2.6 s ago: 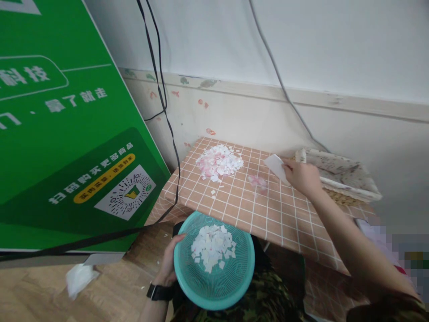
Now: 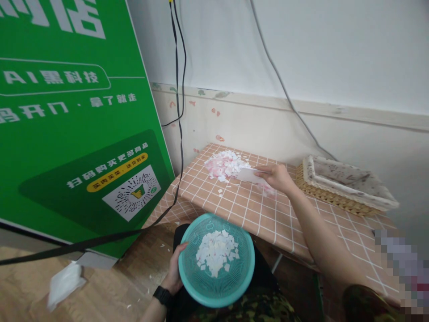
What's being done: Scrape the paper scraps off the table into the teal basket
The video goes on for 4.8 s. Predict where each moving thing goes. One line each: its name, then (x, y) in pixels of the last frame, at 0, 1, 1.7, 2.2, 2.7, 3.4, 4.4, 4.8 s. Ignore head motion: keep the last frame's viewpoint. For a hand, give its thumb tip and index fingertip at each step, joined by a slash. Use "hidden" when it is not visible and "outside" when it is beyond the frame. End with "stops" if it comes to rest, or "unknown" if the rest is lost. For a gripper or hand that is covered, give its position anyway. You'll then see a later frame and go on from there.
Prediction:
teal plastic basket: (217, 259) (222, 265) (207, 252) (208, 251) (208, 251) (207, 247) (208, 249) (211, 254)
white scraper card: (249, 175) (237, 183) (256, 201) (277, 206) (255, 194) (291, 235) (225, 213) (235, 178)
left hand: (190, 244)/(194, 246) (194, 246)/(200, 249) (180, 243)/(184, 243) (181, 244)/(186, 244) (182, 244)/(185, 243) (181, 243)/(186, 242) (180, 244)/(187, 240) (183, 246)/(191, 241)
right hand: (257, 174)/(252, 170) (246, 182)/(240, 179) (265, 200)/(258, 198) (284, 201)/(281, 194) (266, 194)/(261, 189) (296, 226)/(290, 230) (237, 218)/(226, 210) (242, 178)/(239, 176)

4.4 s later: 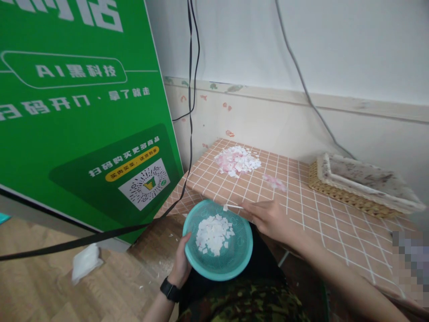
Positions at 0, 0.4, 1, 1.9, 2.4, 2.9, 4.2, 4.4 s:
white scraper card: (237, 207) (247, 174) (240, 171) (238, 171) (242, 174) (250, 176) stops
right hand: (249, 212)/(238, 203) (254, 173)/(250, 172) (247, 168)/(246, 171) (246, 169)/(243, 171) (248, 170)/(243, 172) (254, 171)/(248, 170) (254, 174)/(248, 175) (254, 173)/(249, 174)

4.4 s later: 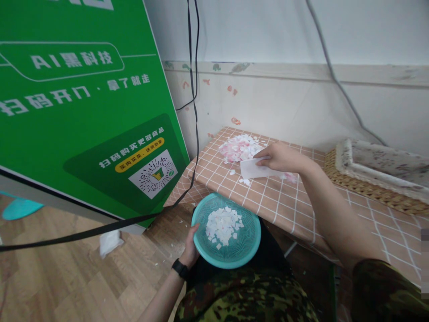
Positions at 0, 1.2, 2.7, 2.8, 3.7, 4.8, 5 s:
white scraper card: (255, 169) (259, 165) (257, 167) (258, 168) (244, 188) (256, 176) (256, 164)
right hand: (260, 163)/(254, 164) (265, 159)/(259, 160) (265, 162)/(259, 160) (267, 164)/(260, 162) (261, 193)/(246, 186) (266, 178)/(262, 171) (264, 165)/(260, 158)

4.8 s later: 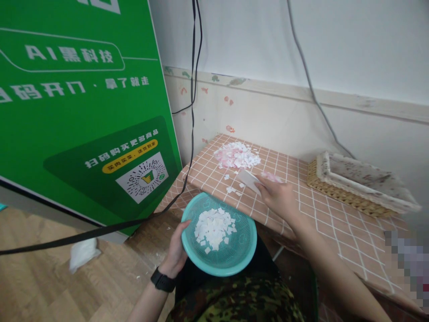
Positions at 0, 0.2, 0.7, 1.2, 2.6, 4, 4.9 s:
white scraper card: (250, 181) (250, 170) (246, 171) (247, 171) (251, 187) (243, 185) (246, 187)
right hand: (259, 183)/(255, 176) (258, 171)/(253, 164) (254, 167)/(247, 163) (255, 169)/(248, 166) (260, 192)/(254, 186) (257, 190)/(249, 184) (252, 184)/(249, 177)

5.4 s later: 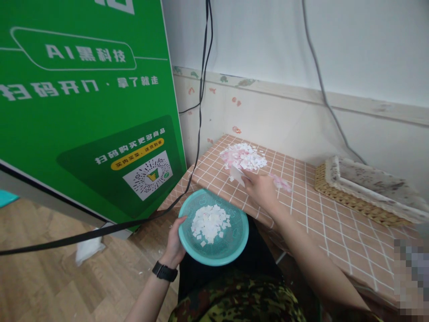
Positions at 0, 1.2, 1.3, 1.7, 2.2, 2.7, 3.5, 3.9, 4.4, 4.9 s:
teal plastic basket: (213, 227) (216, 233) (220, 238) (229, 248) stops
white scraper card: (238, 176) (257, 175) (253, 171) (251, 167) (244, 168) (239, 165) (242, 172) (242, 173) (225, 179) (244, 178)
left hand: (189, 217)/(193, 216) (190, 226)/(195, 222) (193, 229)/(197, 228) (203, 231)/(207, 233) (206, 231)/(211, 234) stops
right hand: (246, 177)/(243, 173) (264, 172)/(263, 169) (260, 168)/(259, 166) (256, 164)/(255, 164) (251, 165)/(248, 165) (247, 164)/(244, 164) (248, 172)/(245, 171) (250, 173)/(245, 171) (234, 189)/(225, 184) (250, 176)/(245, 170)

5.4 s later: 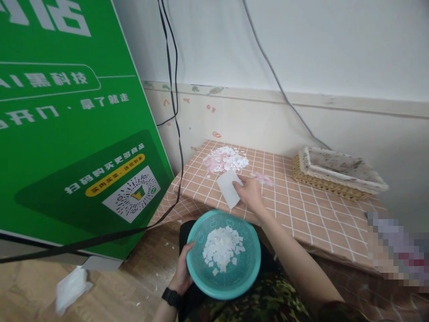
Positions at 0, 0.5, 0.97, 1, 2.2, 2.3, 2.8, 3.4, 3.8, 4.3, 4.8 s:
white scraper card: (230, 189) (271, 181) (269, 169) (268, 170) (244, 171) (242, 170) (237, 168) (236, 171) (226, 171) (215, 169) (216, 169)
white and pink paper scraps: (226, 160) (226, 160) (226, 160) (226, 160) (222, 160) (222, 160) (221, 159) (220, 159) (219, 159) stops
right hand: (236, 182)/(233, 175) (278, 175)/(279, 169) (275, 172)/(272, 170) (275, 172)/(272, 171) (248, 167)/(244, 165) (246, 166)/(243, 164) (243, 166)/(240, 163) (239, 167)/(236, 164) (229, 167)/(225, 166) (220, 165)/(216, 166) (220, 166)/(216, 165)

